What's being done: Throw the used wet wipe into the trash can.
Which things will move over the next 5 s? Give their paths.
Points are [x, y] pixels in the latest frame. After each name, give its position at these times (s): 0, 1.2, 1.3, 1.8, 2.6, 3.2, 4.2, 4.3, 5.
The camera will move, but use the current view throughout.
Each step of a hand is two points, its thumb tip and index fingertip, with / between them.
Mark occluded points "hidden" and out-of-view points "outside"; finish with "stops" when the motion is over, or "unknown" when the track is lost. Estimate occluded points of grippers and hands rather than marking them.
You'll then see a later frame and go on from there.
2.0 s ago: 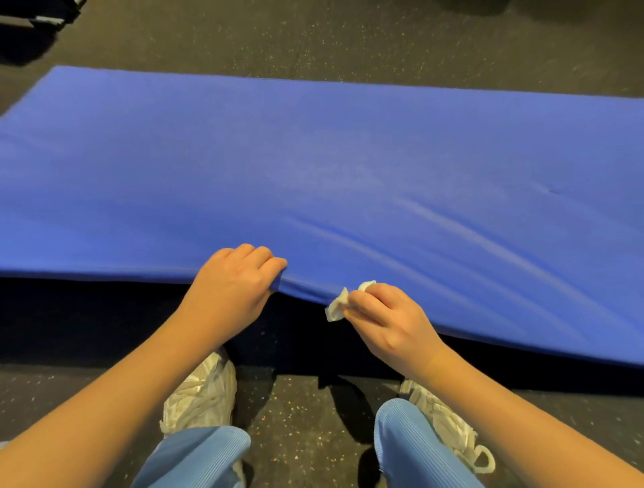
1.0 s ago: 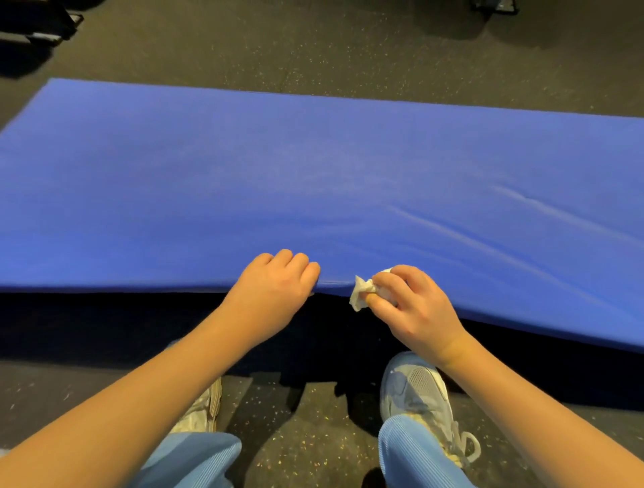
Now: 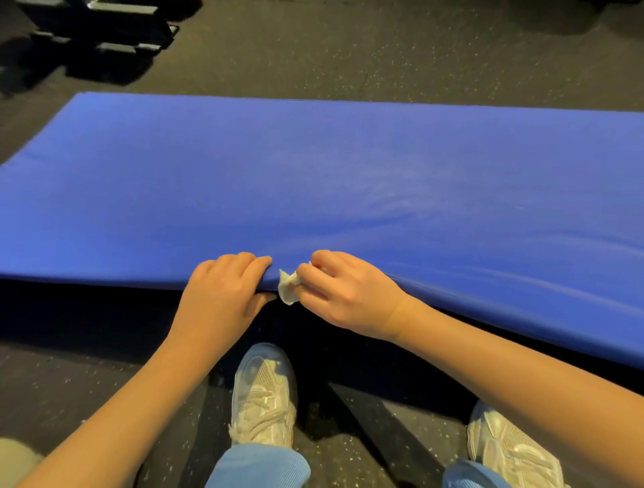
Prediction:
white wet wipe: [290, 285] [395, 304] [409, 306] [473, 325] [525, 333] [419, 292] [411, 271] [429, 274] [474, 268]
blue exercise mat: [387, 191] [396, 195] [398, 196] [401, 194] [415, 195] [345, 186] [315, 171] [317, 170] [340, 170]
left hand: [256, 290]/[256, 268] [337, 299]/[348, 287] [337, 297]/[350, 285] [340, 298]/[357, 283] [395, 314]/[404, 302] [298, 291]/[305, 270] [297, 258]/[297, 245] [294, 265]/[297, 245] [385, 257]/[381, 247]
right hand: [305, 271]/[314, 285] [416, 298]/[405, 299] [431, 300]/[420, 303] [497, 322]/[480, 316] [537, 336]/[536, 327] [443, 286]/[422, 277] [441, 266]/[422, 263] [463, 273]/[442, 267] [499, 264]/[484, 262]

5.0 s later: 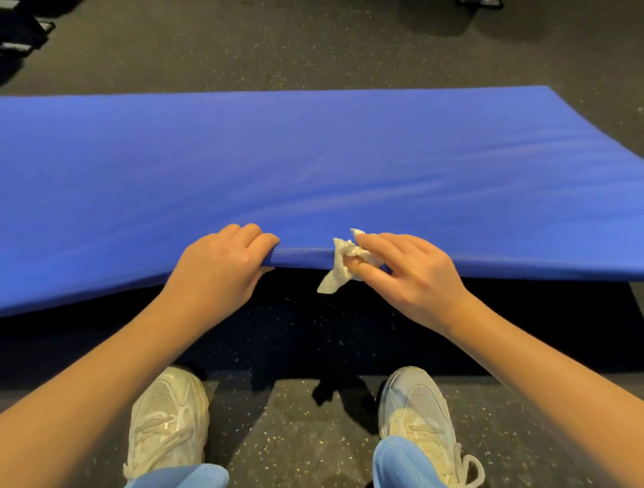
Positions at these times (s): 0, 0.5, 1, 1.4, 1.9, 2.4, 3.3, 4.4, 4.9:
white wet wipe: [345, 260] [292, 282] [206, 279] [255, 295] [285, 310] [330, 303] [345, 291] [354, 300] [316, 307]
blue exercise mat: [196, 176] [155, 188] [76, 192] [98, 195] [108, 194] [120, 193] [110, 194] [87, 197] [46, 199]
left hand: [265, 260]/[262, 250] [186, 302]/[198, 278] [156, 302]/[158, 273] [164, 304]/[177, 287] [164, 306]/[181, 290] [172, 300]/[185, 280] [238, 294]/[259, 265] [268, 297]/[268, 284] [191, 313]/[203, 292]
right hand: [366, 254]/[354, 253] [314, 273]/[300, 272] [235, 265]/[223, 268] [274, 297]/[272, 296] [299, 309]/[308, 311] [344, 302]/[341, 304] [355, 287]/[351, 285] [370, 302]/[366, 298] [329, 307]/[326, 302]

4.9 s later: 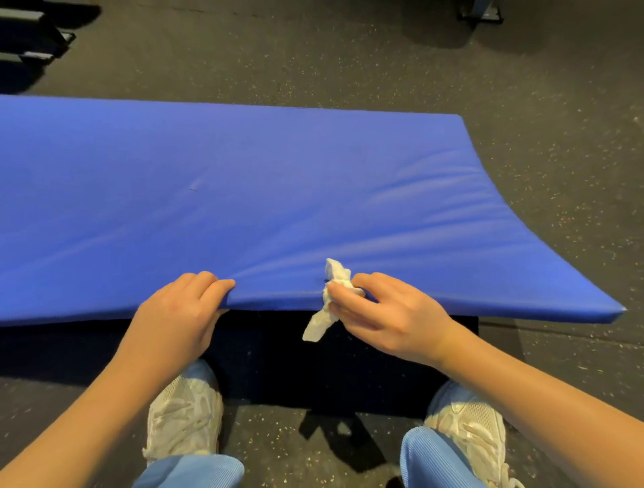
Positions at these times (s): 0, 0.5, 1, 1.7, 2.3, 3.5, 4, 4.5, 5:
white wet wipe: [331, 297] [293, 294] [347, 310] [368, 301] [427, 311] [494, 347] [535, 337] [492, 340] [478, 296]
blue exercise mat: [91, 191] [62, 191] [74, 189] [91, 190] [100, 191] [151, 199] [163, 201] [204, 208] [204, 208]
left hand: [213, 302]/[223, 284] [246, 296]/[256, 276] [246, 299]/[256, 283] [319, 300]/[329, 285] [320, 305]/[335, 290] [358, 345]/[377, 336] [351, 353]/[372, 343] [381, 362]/[383, 307] [389, 375]/[373, 310]
right hand: [343, 298]/[340, 293] [308, 292]/[310, 303] [363, 307]/[356, 314] [382, 302]/[378, 305] [442, 309]/[444, 320] [513, 349]/[509, 368] [549, 354]/[554, 350] [491, 348]/[501, 356] [485, 312]/[484, 307]

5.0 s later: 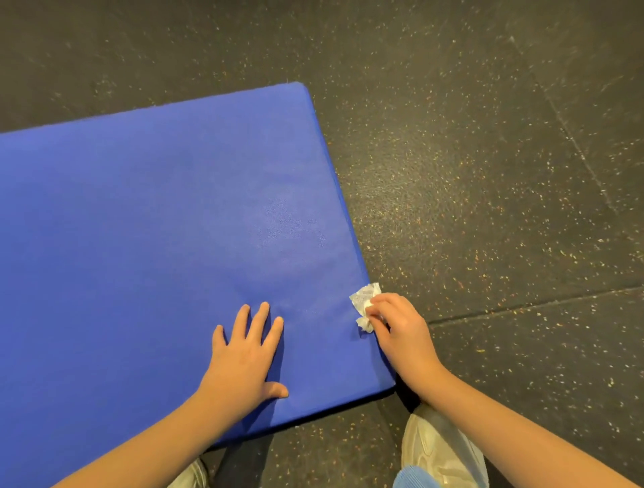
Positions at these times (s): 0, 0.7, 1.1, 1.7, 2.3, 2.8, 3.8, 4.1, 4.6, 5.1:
white wet wipe: [365, 305] [343, 237] [338, 211] [334, 193] [306, 114] [297, 85] [319, 140] [327, 169] [325, 176] [332, 188]
left hand: [276, 436]/[260, 351] [278, 279]/[262, 251] [298, 191]/[285, 167] [294, 164]/[285, 152] [291, 162]/[279, 152] [292, 163]/[279, 152] [292, 162]/[279, 150] [291, 163]/[279, 151] [297, 171]/[280, 160] [306, 203]/[291, 186]
right hand: [376, 320]/[371, 318] [351, 234]/[348, 232] [341, 208]/[343, 211] [336, 187]/[333, 187] [314, 108]/[307, 106] [303, 82]/[301, 87] [326, 138]/[321, 140] [334, 165]/[330, 166] [327, 177]/[333, 184] [337, 187]/[341, 195]

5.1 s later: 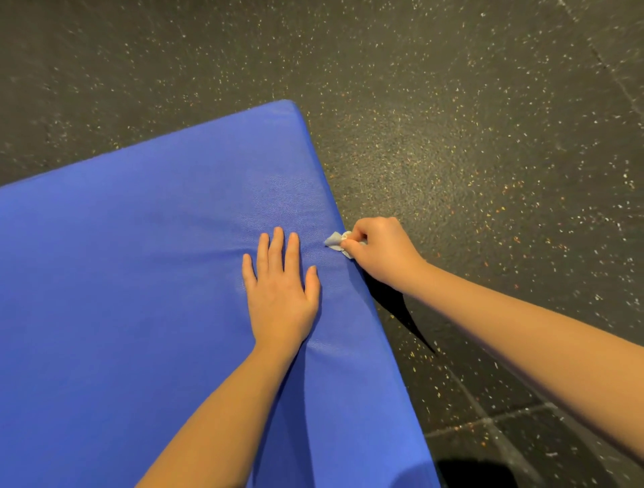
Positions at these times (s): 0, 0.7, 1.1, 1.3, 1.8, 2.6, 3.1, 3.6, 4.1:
white wet wipe: [340, 242] [363, 306] [365, 306] [367, 320] [397, 409] outside hidden hidden hidden
left hand: [308, 265]/[289, 239] [309, 267]/[291, 238] [338, 367]/[318, 329] [337, 373]/[317, 335] [357, 415]/[326, 358] outside/[307, 447] unknown
right hand: [346, 240]/[352, 251] [374, 303]/[379, 313] [373, 304]/[382, 314] [382, 318]/[381, 329] [416, 406]/[419, 420] outside unknown

